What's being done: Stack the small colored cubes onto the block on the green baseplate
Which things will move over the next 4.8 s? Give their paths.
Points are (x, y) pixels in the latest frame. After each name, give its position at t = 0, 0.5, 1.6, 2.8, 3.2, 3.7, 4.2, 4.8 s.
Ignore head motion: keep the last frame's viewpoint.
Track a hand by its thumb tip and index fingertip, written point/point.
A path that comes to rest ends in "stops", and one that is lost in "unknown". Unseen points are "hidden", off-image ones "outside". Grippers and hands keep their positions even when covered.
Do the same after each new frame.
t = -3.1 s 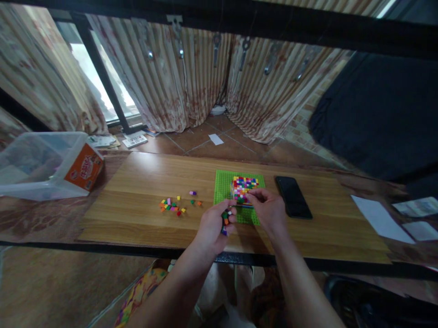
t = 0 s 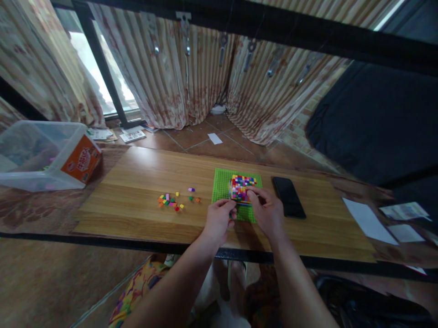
left hand: (238, 203)/(236, 206) (241, 201)/(240, 207) (238, 201)/(239, 208) (235, 202)/(235, 202) (237, 196)/(236, 204) (237, 194)/(241, 208) (229, 197)/(237, 205) (230, 199)/(238, 206)
right hand: (249, 193)/(244, 190) (242, 197)/(237, 196) (245, 198)/(239, 197) (243, 193)/(245, 197) (245, 197)/(240, 197) (246, 202)/(242, 204) (249, 198)/(245, 198) (246, 196)/(245, 197)

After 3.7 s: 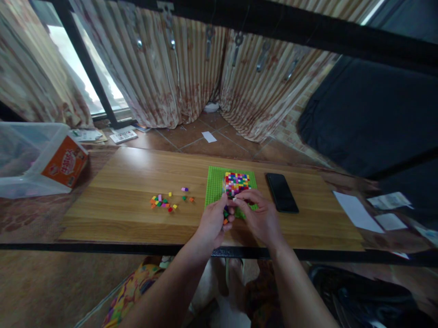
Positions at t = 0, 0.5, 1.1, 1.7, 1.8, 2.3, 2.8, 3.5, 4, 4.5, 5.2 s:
handful of small colored cubes: (226, 215) (223, 213) (223, 214) (224, 215) (223, 215) (227, 222) (227, 216) (226, 215) (226, 215) (224, 216) (215, 213)
left hand: (229, 192)/(234, 206) (223, 195)/(231, 202) (223, 197)/(231, 204) (219, 193)/(233, 204) (217, 192)/(234, 204) (221, 189)/(235, 207) (234, 198)/(236, 206) (238, 200)/(233, 205) (236, 202)/(235, 206) (233, 201)/(234, 205) (217, 195)/(223, 196)
right hand: (239, 199)/(235, 201) (242, 195)/(238, 195) (239, 193)/(238, 194) (240, 193)/(237, 196) (240, 195)/(237, 197) (229, 211)/(221, 211) (237, 199)/(233, 200) (236, 203)/(232, 203) (247, 189)/(244, 189) (241, 189)/(241, 187) (240, 187)/(244, 184)

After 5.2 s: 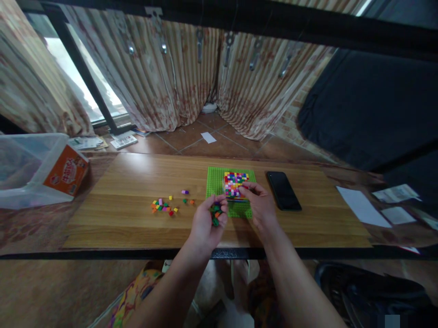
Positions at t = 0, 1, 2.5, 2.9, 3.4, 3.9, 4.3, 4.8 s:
handful of small colored cubes: (216, 215) (220, 209) (222, 213) (224, 215) (225, 222) (226, 224) hidden hidden
small green cube: hidden hidden hidden hidden (232, 200) (238, 203) (242, 193) (240, 190)
left hand: (217, 197)/(222, 198) (212, 192)/(228, 185) (216, 195)/(227, 193) (219, 196)/(228, 197) (233, 203)/(234, 204) (242, 207)/(238, 211) (235, 205)/(232, 210) (234, 206)/(232, 210)
right hand: (240, 188)/(244, 185) (230, 200)/(225, 194) (232, 205)/(223, 199) (233, 206)/(222, 201) (236, 201)/(230, 200) (241, 202)/(238, 203) (245, 194)/(244, 193) (241, 192)/(239, 190)

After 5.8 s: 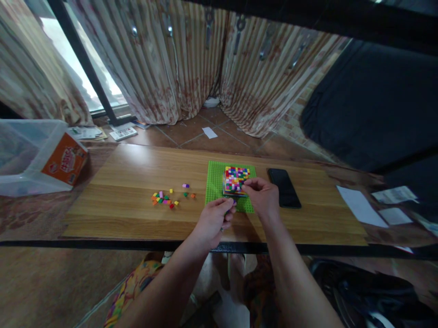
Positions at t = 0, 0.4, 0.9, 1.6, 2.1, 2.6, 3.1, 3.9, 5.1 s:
handful of small colored cubes: hidden hidden hidden hidden hidden (224, 211) (217, 210) (215, 203) (218, 207)
small purple cube: (235, 201) (233, 200) (235, 198) (242, 187) (242, 189) hidden hidden hidden hidden
left hand: (238, 201)/(234, 207) (237, 200)/(234, 204) (240, 199)/(237, 203) (233, 198)/(232, 198) (233, 198)/(233, 199) (231, 197)/(232, 198) (220, 192)/(227, 191) (209, 184)/(223, 182) (220, 193)/(225, 192)
right hand: (243, 185)/(244, 185) (246, 186)/(244, 185) (238, 198)/(234, 197) (243, 188)/(242, 190) (244, 189)/(241, 193) (247, 182)/(246, 186) (240, 181)/(243, 188) (222, 208)/(217, 206) (247, 180)/(246, 183)

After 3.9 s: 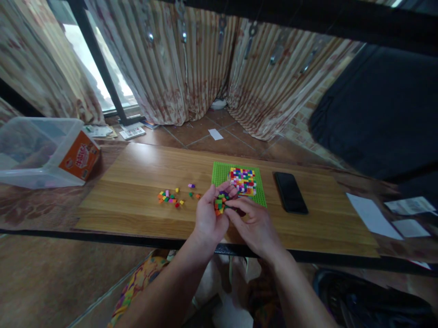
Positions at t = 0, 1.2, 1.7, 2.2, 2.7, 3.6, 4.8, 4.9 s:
left hand: (215, 185)/(229, 183) (225, 194)/(230, 193) (226, 194)/(232, 194) (217, 188)/(233, 188) (219, 188)/(234, 190) (226, 196)/(232, 196) (219, 188)/(233, 191) (217, 187)/(233, 189)
right hand: (227, 209)/(222, 207) (253, 182)/(251, 186) (251, 182)/(251, 184) (240, 203)/(235, 200) (240, 201)/(236, 200) (251, 187)/(248, 185) (253, 183)/(251, 184) (251, 187)/(247, 188)

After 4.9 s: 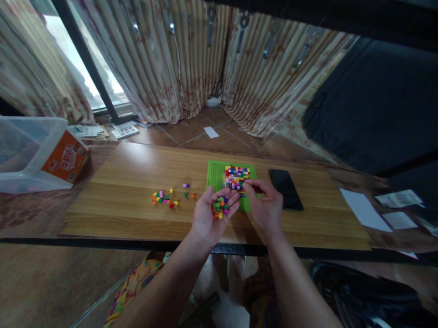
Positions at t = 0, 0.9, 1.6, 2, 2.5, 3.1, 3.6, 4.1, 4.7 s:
left hand: (212, 187)/(228, 189) (223, 191)/(228, 197) (233, 199)/(231, 203) (232, 199)/(231, 203) (233, 198)/(230, 202) (233, 198)/(230, 202) (235, 199)/(232, 204) (232, 192)/(231, 201) (235, 194)/(233, 202)
right hand: (247, 186)/(243, 186) (234, 199)/(231, 200) (240, 198)/(239, 200) (238, 200)/(233, 199) (251, 186)/(248, 184) (246, 186)/(247, 183) (246, 184)/(247, 184) (237, 197)/(231, 194) (233, 199)/(230, 198)

